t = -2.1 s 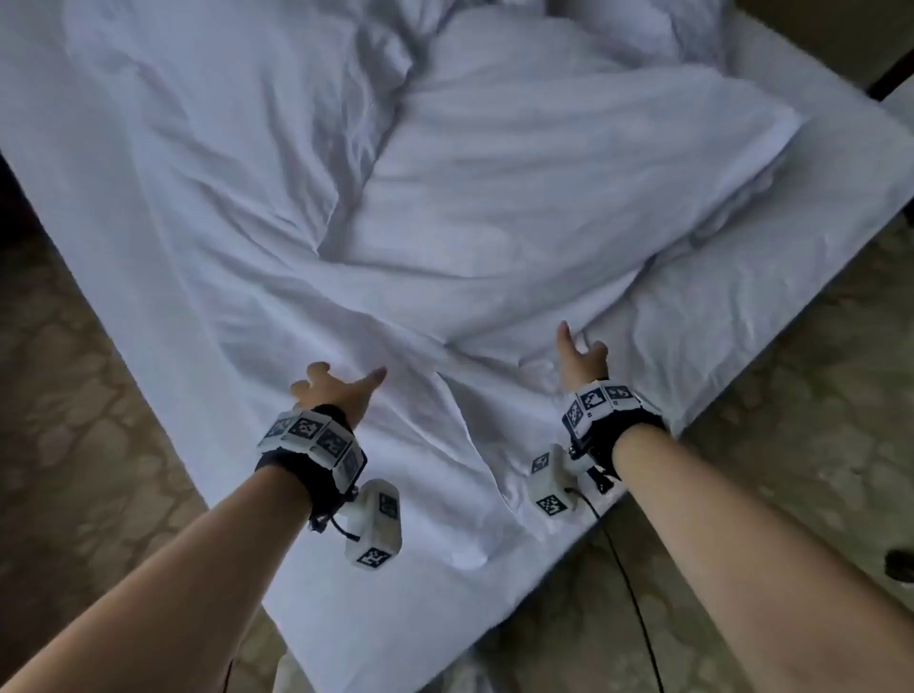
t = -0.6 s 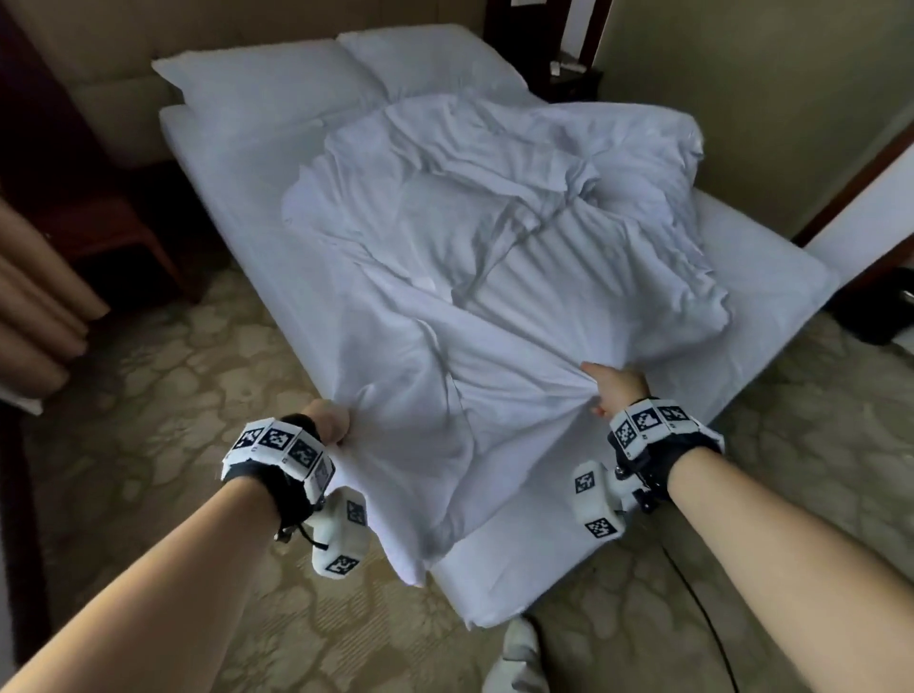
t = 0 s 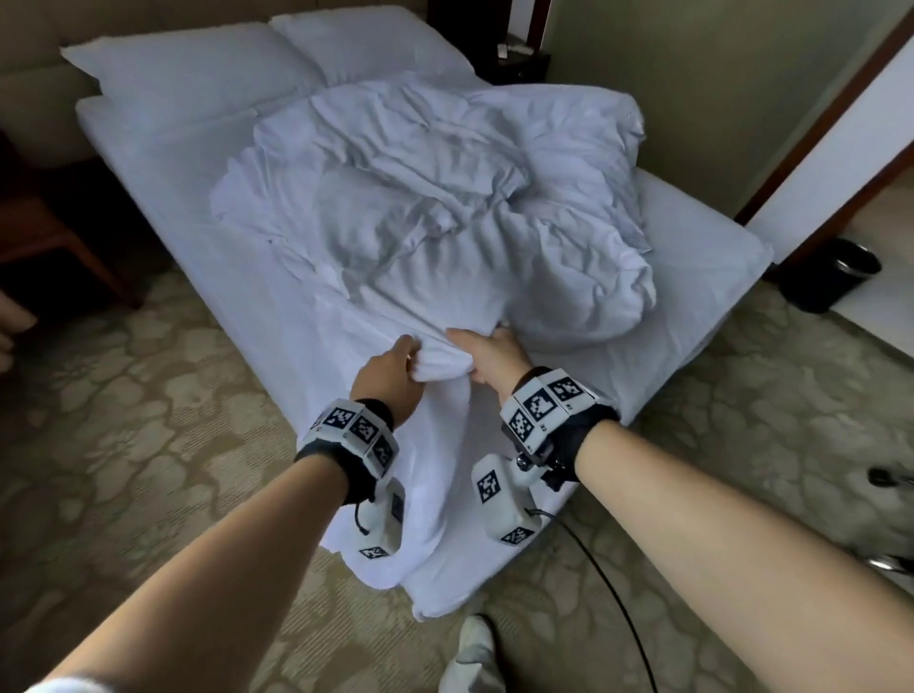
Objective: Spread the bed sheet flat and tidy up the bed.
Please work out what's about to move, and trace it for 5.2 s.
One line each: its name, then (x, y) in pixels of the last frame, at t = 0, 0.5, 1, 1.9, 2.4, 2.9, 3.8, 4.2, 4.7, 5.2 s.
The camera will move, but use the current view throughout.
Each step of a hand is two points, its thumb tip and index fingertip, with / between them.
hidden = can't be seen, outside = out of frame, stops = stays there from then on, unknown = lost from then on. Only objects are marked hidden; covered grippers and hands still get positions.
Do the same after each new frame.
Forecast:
white duvet: (443, 243) (442, 262) (447, 296) (413, 238) (413, 238) (413, 238) (449, 236) (458, 233) (484, 198) (515, 198)
left hand: (420, 370)/(414, 346) (314, 406)/(338, 379) (382, 547)/(383, 510) (611, 278)/(601, 285) (652, 200)/(644, 208) (620, 206)/(611, 213) (639, 219)/(643, 214) (655, 216)/(648, 220) (632, 154)/(621, 188) (695, 159)/(689, 154)
right hand: (449, 330)/(455, 341) (484, 349)/(483, 365) (601, 411)/(603, 421) (822, 249)/(834, 255) (781, 187)/(785, 190) (663, 204)/(671, 211) (608, 176)/(605, 188) (608, 187)/(616, 182) (682, 173)/(691, 160) (701, 131)/(702, 144)

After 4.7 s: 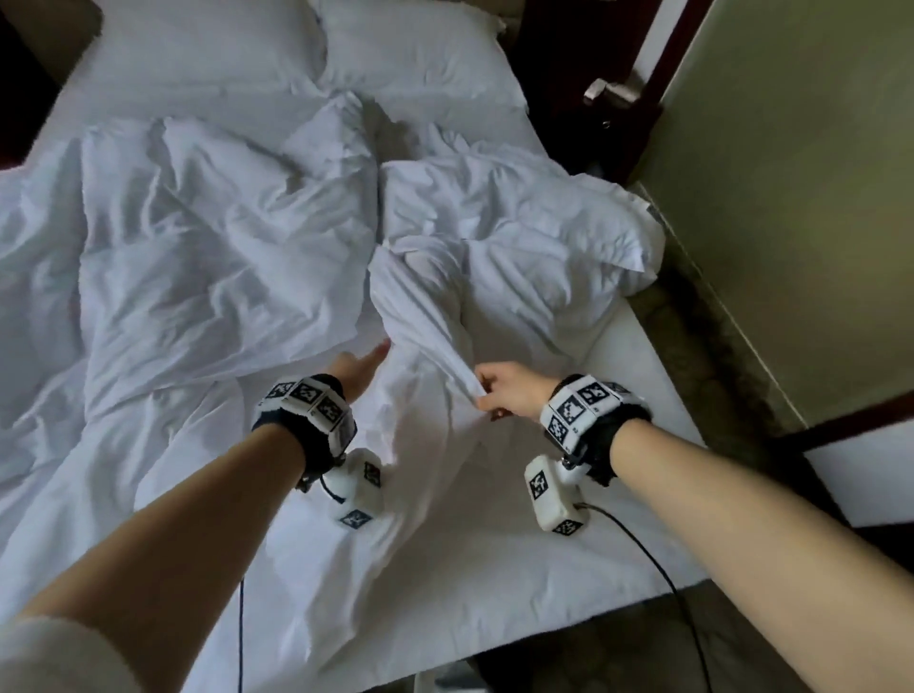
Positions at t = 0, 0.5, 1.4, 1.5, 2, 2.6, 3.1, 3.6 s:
white duvet: (300, 286) (337, 301) (378, 316) (393, 312) (402, 326) (422, 364) (465, 349) (386, 350)
left hand: (388, 337)/(372, 379) (514, 390)/(520, 374) (529, 349)/(516, 375) (551, 377)/(550, 399) (680, 489)/(713, 458) (587, 441)/(582, 439) (617, 400)/(602, 402) (668, 403)/(648, 397)
right hand: (475, 404)/(477, 397) (574, 341)/(576, 362) (693, 458)/(682, 460) (720, 497)/(701, 495) (775, 400)/(756, 423) (691, 425)/(748, 423) (808, 393)/(823, 414) outside

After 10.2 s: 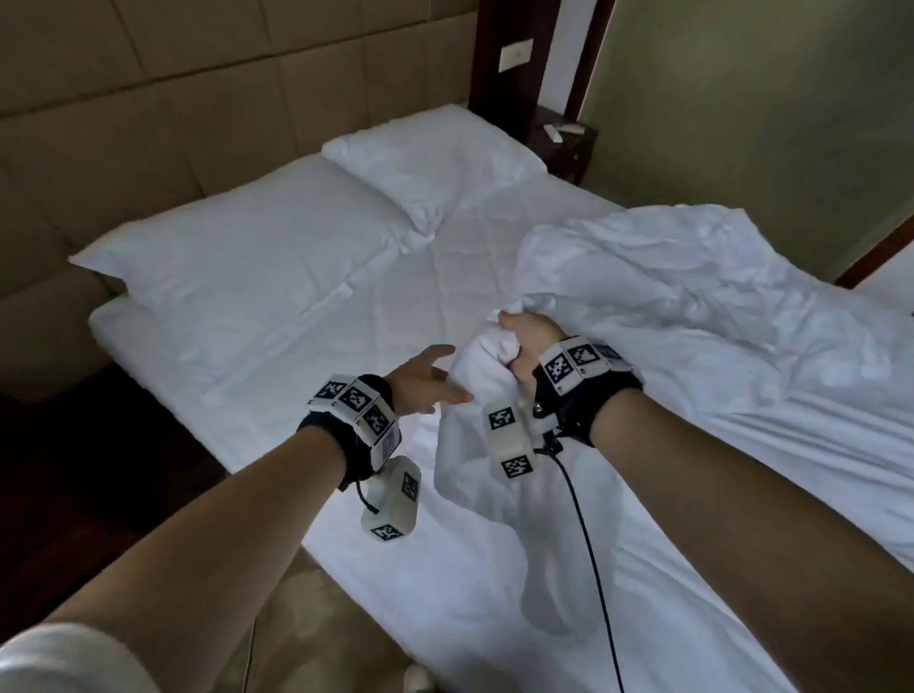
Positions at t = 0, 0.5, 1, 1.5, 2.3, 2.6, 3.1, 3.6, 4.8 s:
white duvet: (625, 411) (433, 303) (120, 247) (306, 287) (407, 340) (407, 328) (328, 174) (683, 465) (683, 465)
left hand: (469, 394)/(460, 352) (225, 210)/(242, 214) outside (121, 241)/(127, 246) (306, 350)/(339, 321) (323, 315)/(335, 313) (262, 112)/(266, 120) (236, 156)/(234, 157) (644, 559)/(643, 544)

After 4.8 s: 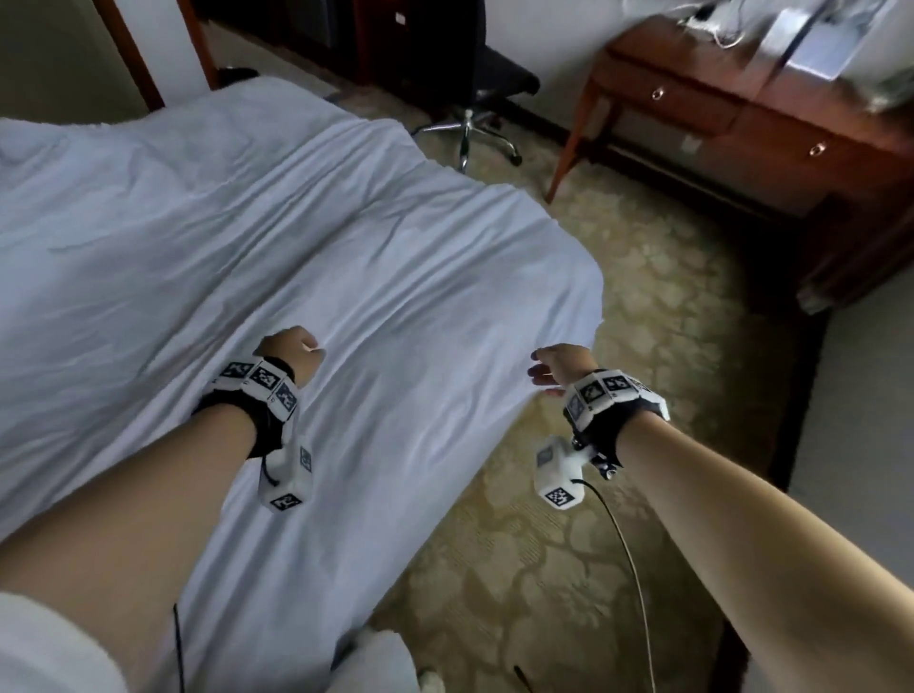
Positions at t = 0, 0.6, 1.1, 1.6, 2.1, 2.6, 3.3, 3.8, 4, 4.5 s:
white duvet: (271, 314) (271, 314) (451, 266) (468, 231) (250, 220) stops
left hand: (322, 350)/(314, 348) (488, 259)/(478, 259) (504, 323)/(460, 307) (512, 287)/(495, 292) (575, 287)/(558, 299) (575, 222)/(563, 236) (519, 108)/(516, 122) (420, 53)/(418, 66) (382, 41)/(379, 53) (305, 37)/(305, 47)
right hand: (538, 351)/(532, 357) (621, 256)/(623, 265) (559, 251)/(580, 240) (590, 216)/(594, 229) (663, 228)/(667, 231) (645, 157)/(640, 168) (564, 77)/(575, 79) (456, 10)/(467, 12) (411, 5)/(421, 5) outside

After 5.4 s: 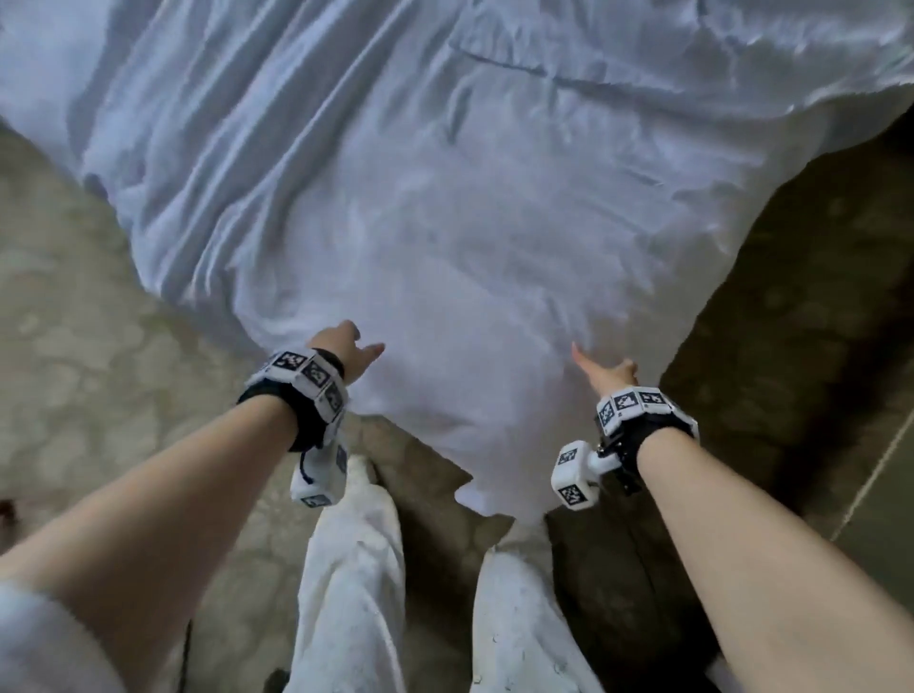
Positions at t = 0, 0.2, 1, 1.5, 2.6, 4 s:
white duvet: (443, 171) (433, 198) (439, 128) (437, 165) outside (492, 14)
left hand: (382, 342)/(354, 336) (414, 396)/(378, 397) (448, 436)/(450, 439) (452, 539)/(454, 540) (701, 244)/(625, 254) (545, 38)/(544, 80)
right hand: (568, 345)/(622, 365) (539, 344)/(592, 368) (650, 371)/(651, 381) (708, 469)/(716, 512) outside outside

